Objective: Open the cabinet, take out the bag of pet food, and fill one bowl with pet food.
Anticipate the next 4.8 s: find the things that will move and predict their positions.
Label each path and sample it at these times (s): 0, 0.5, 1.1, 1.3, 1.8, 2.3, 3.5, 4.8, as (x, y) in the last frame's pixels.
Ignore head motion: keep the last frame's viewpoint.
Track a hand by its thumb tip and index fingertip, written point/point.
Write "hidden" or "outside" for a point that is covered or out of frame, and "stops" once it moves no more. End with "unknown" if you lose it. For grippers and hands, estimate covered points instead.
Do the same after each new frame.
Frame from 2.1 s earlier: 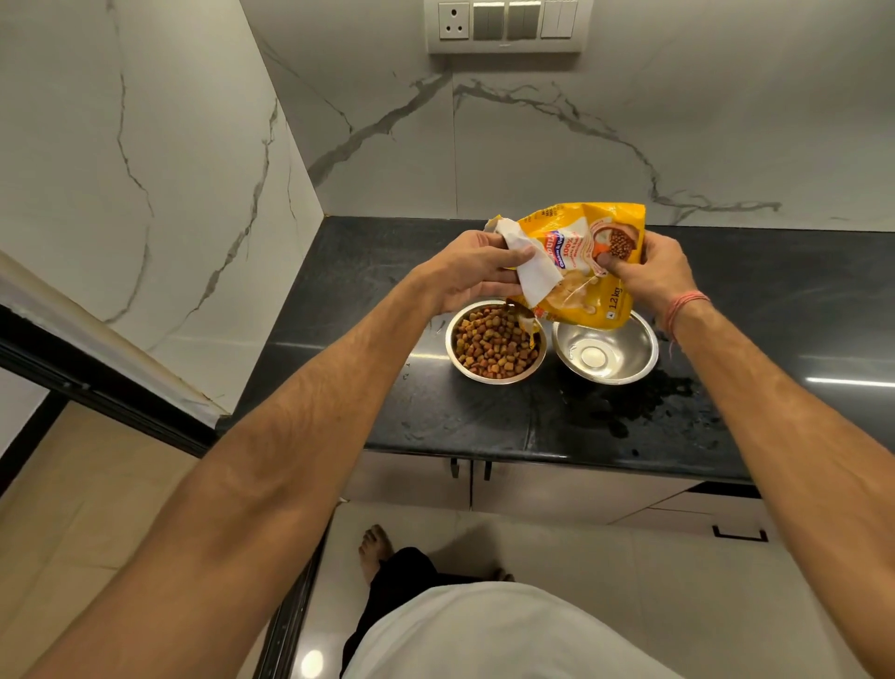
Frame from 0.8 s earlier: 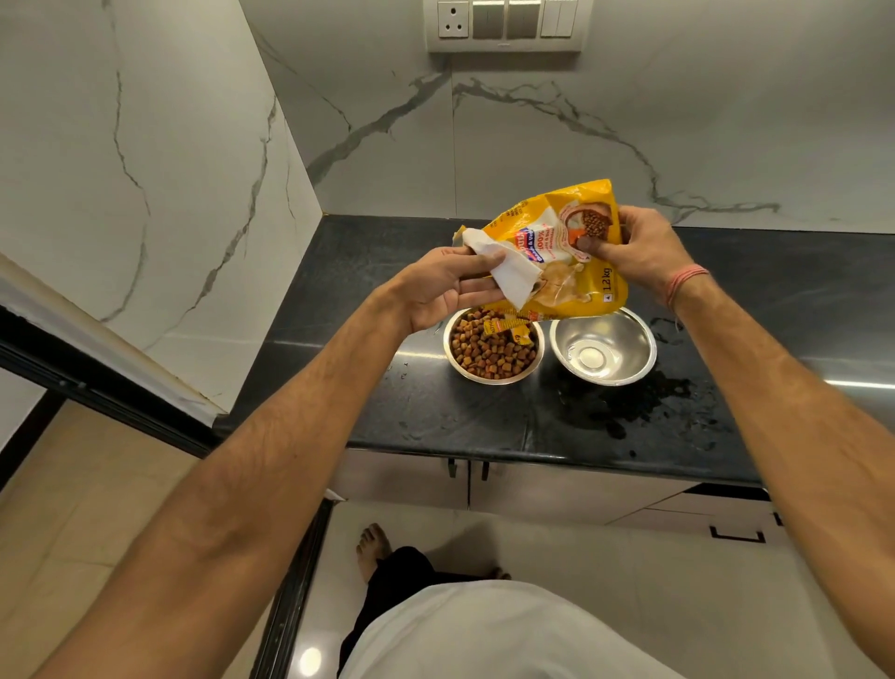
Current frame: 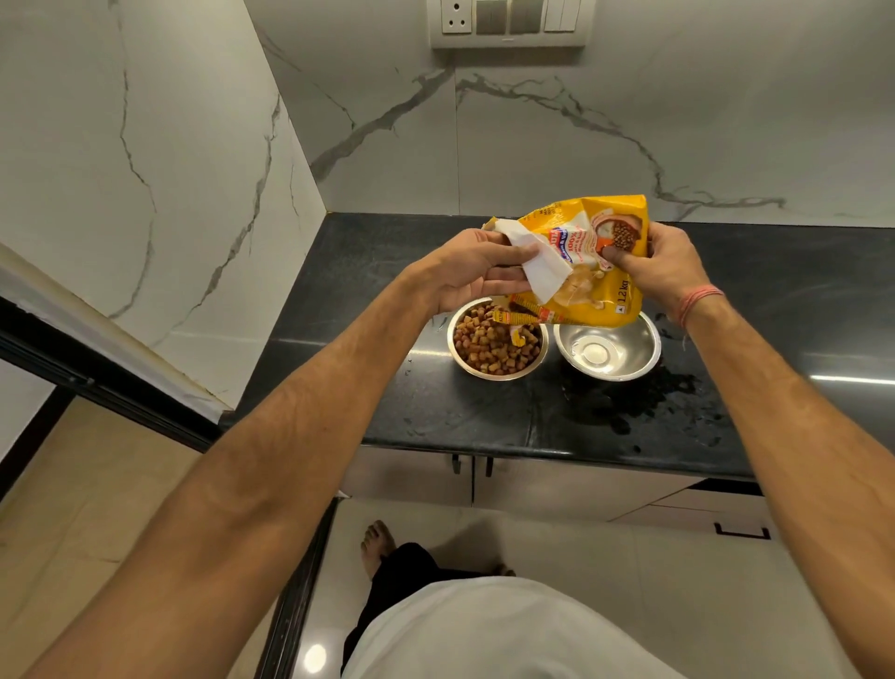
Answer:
yellow pet food bag: (576, 260) (595, 277) (567, 280) (565, 280) (537, 277) (521, 262) (412, 254) (389, 328)
left hand: (533, 252)/(536, 252) (567, 254)/(569, 253) (493, 220)/(491, 219) (455, 294)/(449, 280) (550, 341)/(507, 303) (493, 332)/(468, 281) (378, 286)/(383, 284) (331, 316)/(334, 315)
right hand: (601, 247)/(610, 233) (626, 266)/(632, 256) (612, 299)/(604, 287) (600, 298)/(601, 299) (571, 310)/(564, 305) (545, 316)/(584, 274) (438, 275)/(461, 260) (434, 298)/(424, 280)

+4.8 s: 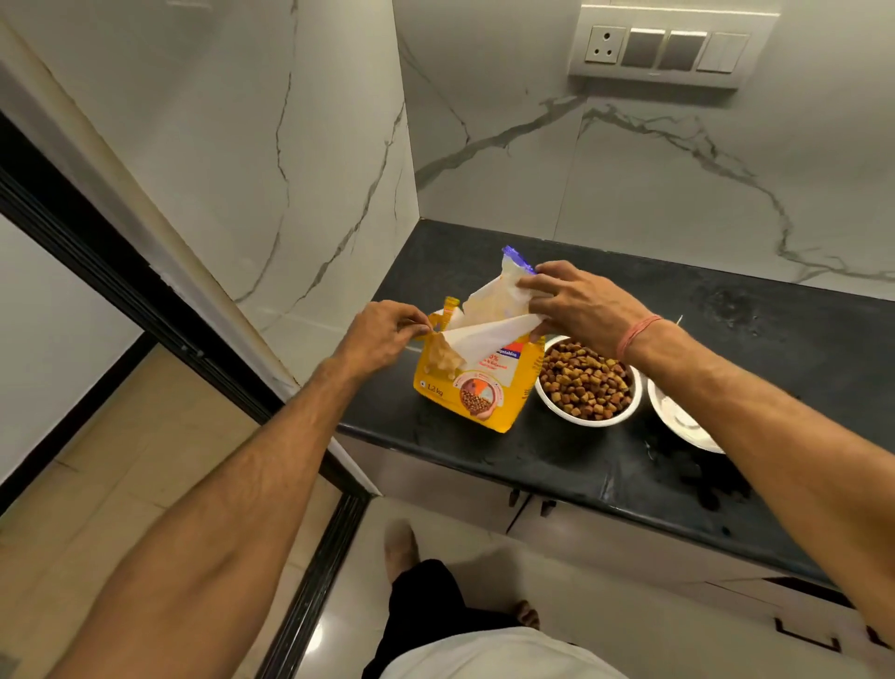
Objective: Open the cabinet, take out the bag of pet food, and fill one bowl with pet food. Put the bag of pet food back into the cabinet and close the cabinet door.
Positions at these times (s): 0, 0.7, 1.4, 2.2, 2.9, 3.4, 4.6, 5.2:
yellow pet food bag: (482, 353) (496, 368) (486, 363) (490, 359) (491, 200) outside outside outside
left hand: (427, 330)/(429, 329) (519, 387)/(515, 336) (486, 311)/(491, 315) (441, 402)/(442, 386) (435, 274)/(428, 263) (408, 11)/(399, 11) outside outside
right hand: (537, 331)/(529, 311) (518, 309)/(529, 271) (563, 288)/(550, 277) (509, 417)/(514, 403) (545, 271)/(541, 256) outside outside outside

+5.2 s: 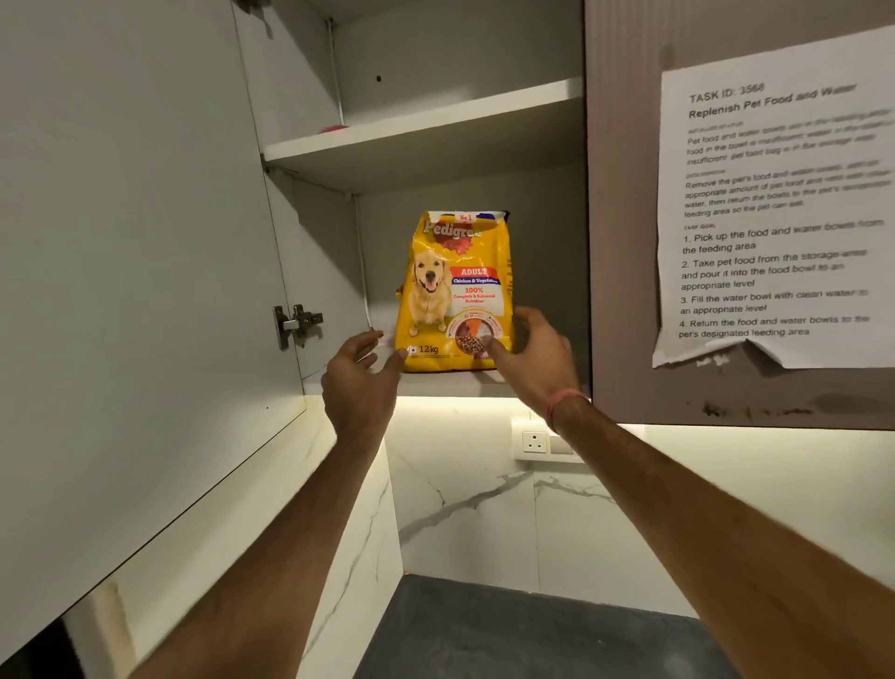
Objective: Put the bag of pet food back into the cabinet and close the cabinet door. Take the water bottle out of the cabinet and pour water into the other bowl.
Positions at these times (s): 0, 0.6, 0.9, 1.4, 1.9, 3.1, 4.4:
yellow pet food bag: (456, 291) (427, 289) (386, 310) (386, 310) (386, 310) hidden hidden
cabinet door with WS 19 label: (140, 266) (140, 266) (140, 266) (85, 83) (188, 33) (380, 160) (433, 153)
cabinet door with instruction sheet: (741, 210) (741, 210) (741, 210) (741, 210) (741, 210) (741, 210) (813, 59)
left hand: (408, 344)/(376, 332) (349, 409)/(302, 380) (213, 534)/(133, 457) outside (126, 677)/(75, 571) (561, 437)/(545, 375) (641, 439)/(641, 435)
right hand: (480, 334)/(504, 314) (403, 362)/(432, 301) (114, 351)/(174, 271) outside outside (568, 332)/(567, 262) (576, 281)/(614, 173)

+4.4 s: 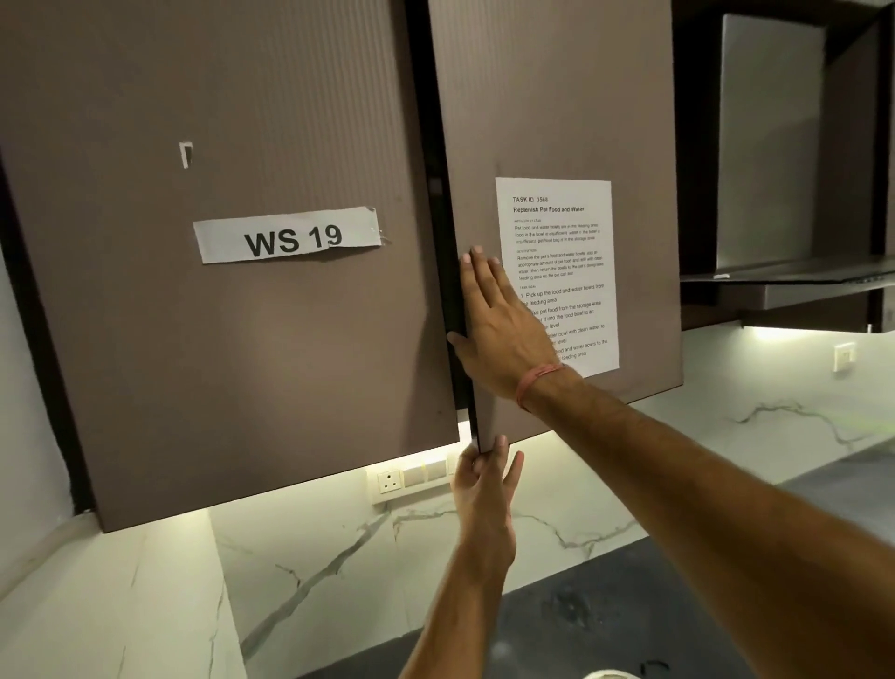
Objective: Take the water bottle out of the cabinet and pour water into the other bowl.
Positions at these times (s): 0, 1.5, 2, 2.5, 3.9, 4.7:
cabinet door with instruction sheet: (566, 203) (784, 124) (777, 129) (725, 219) stops
green water bottle: hidden (575, 314) (575, 314) (575, 314) (520, 311) (571, 310)
green bottle cap: hidden (570, 241) (570, 241) (570, 241) (512, 247) (559, 236)
left hand: (506, 443)/(502, 441) outside outside outside (540, 342)/(499, 324) (593, 343)/(540, 330)
right hand: (451, 331)/(472, 254) outside outside outside (485, 267)/(517, 221) (523, 269)/(548, 217)

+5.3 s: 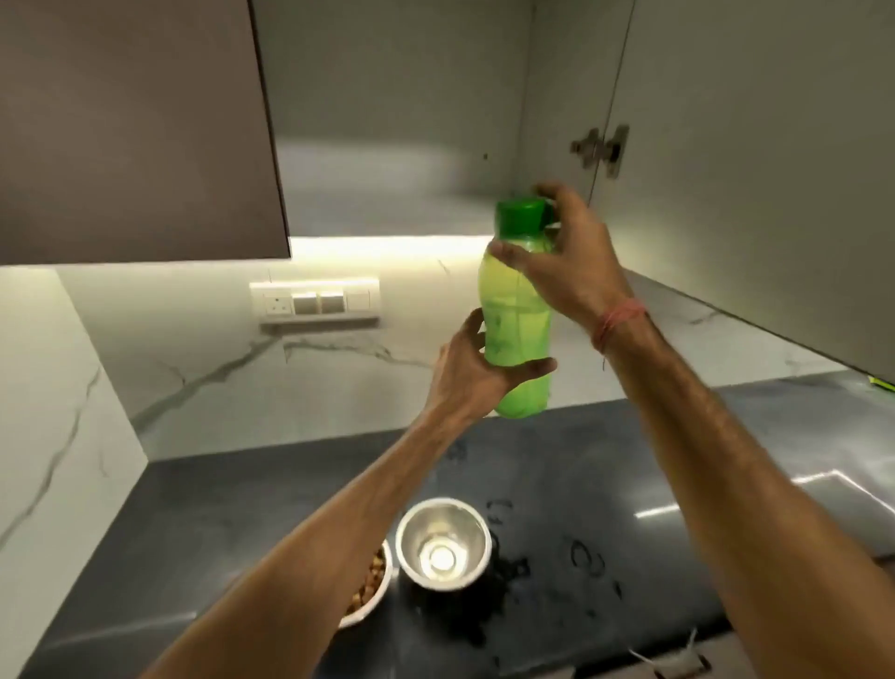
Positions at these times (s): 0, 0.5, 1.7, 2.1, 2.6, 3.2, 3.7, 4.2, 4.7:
green water bottle: (516, 315) (529, 480) (536, 529) stops
green bottle cap: (520, 217) (543, 430) (537, 479) (535, 481) (534, 480) (548, 465) (531, 556) (414, 644) (406, 644)
left hand: (561, 360)/(502, 311) (562, 514)/(518, 472) (564, 542)/(544, 495) (561, 542)/(542, 493) (563, 546)/(544, 497) (564, 540)/(542, 491) (543, 596)/(530, 526) (442, 668)/(421, 613) (443, 635)/(394, 606)
right hand: (490, 247)/(530, 193) (524, 453)/(542, 417) (548, 520)/(524, 488) (537, 500)/(535, 491) (543, 511)/(532, 518) (568, 478)/(532, 468) (525, 576)/(544, 544) (504, 613)/(520, 598) (506, 559)/(559, 513)

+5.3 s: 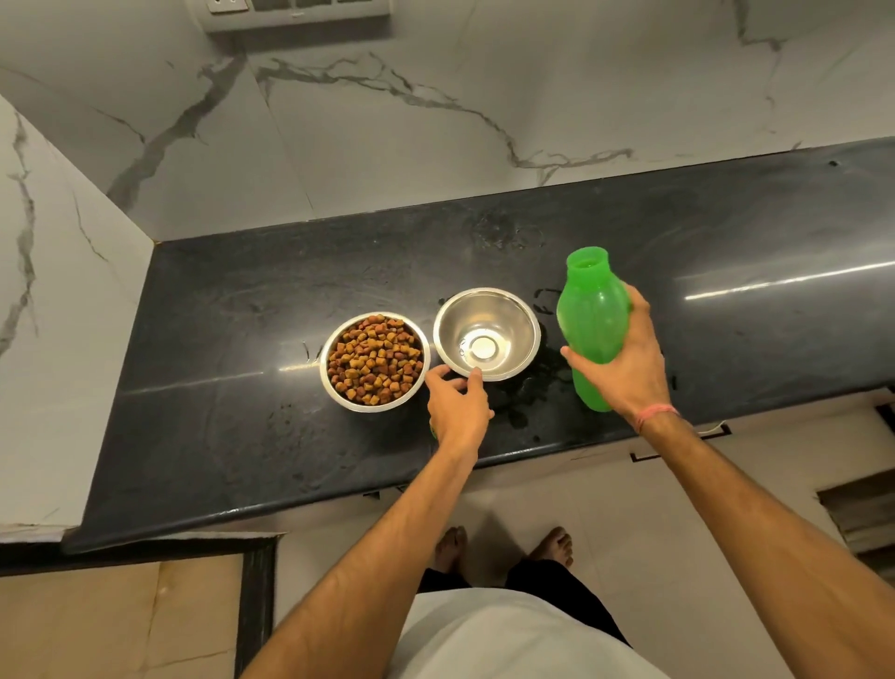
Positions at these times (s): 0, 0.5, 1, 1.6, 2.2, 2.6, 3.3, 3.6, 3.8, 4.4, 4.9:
green water bottle: (593, 328) (573, 353) (573, 371) (575, 380) (579, 381) (579, 376) (573, 364) (573, 361) (577, 360) (580, 355) (577, 351)
left hand: (475, 369)/(451, 366) (480, 374)/(438, 352) (481, 376)/(441, 355) stops
right hand: (564, 355)/(619, 287) (554, 384)/(602, 295) (558, 398)/(579, 312) (561, 410)/(572, 323) (564, 414)/(574, 325) (563, 410)/(571, 320) (558, 399)/(564, 309) (559, 397)/(564, 307) (561, 397)/(566, 306) (563, 391)/(566, 300) (560, 388)/(561, 297)

